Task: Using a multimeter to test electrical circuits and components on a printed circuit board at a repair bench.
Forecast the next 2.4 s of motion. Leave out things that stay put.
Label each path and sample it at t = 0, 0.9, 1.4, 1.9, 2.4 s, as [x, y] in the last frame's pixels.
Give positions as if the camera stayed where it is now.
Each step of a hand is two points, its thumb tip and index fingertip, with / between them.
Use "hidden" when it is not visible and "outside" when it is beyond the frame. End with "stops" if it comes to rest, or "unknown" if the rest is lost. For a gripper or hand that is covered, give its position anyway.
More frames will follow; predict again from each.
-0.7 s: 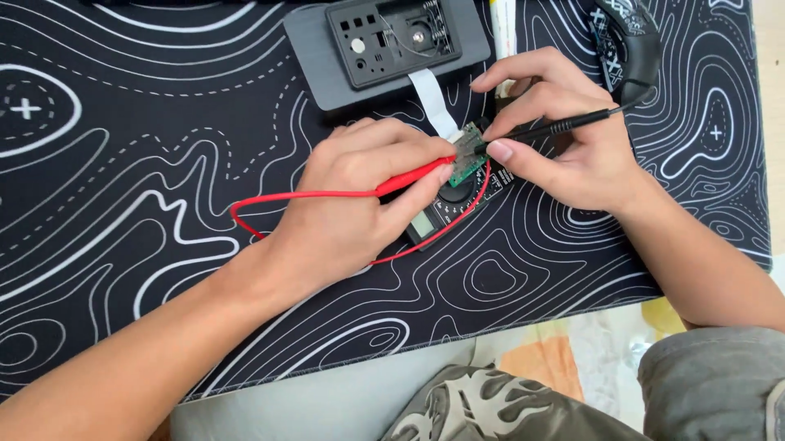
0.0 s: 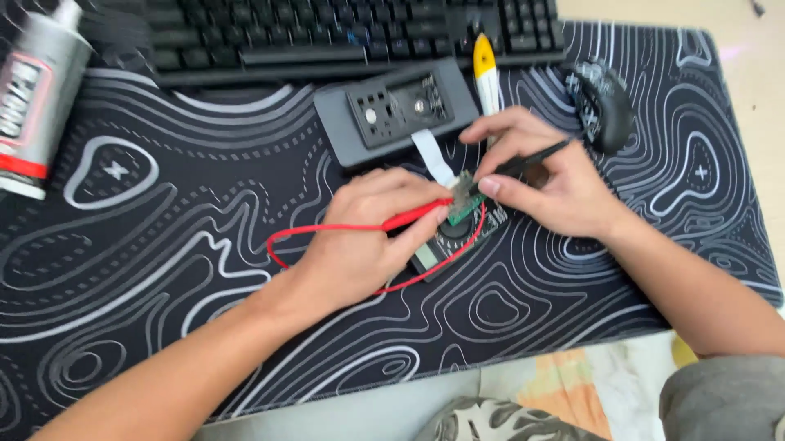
red multimeter probe: [415, 214] [421, 215] [416, 223] [339, 156] [379, 192]
black multimeter probe: [521, 163] [533, 167] [532, 167] [545, 154] [480, 152]
left hand: [443, 212]/[451, 197] [445, 214]/[460, 198] [437, 218]/[451, 203] [381, 168]/[398, 169] [421, 193]/[431, 198]
right hand: [482, 180]/[480, 178] [485, 179]/[480, 177] [489, 174]/[488, 173] [508, 171]/[507, 160] [470, 183]/[507, 205]

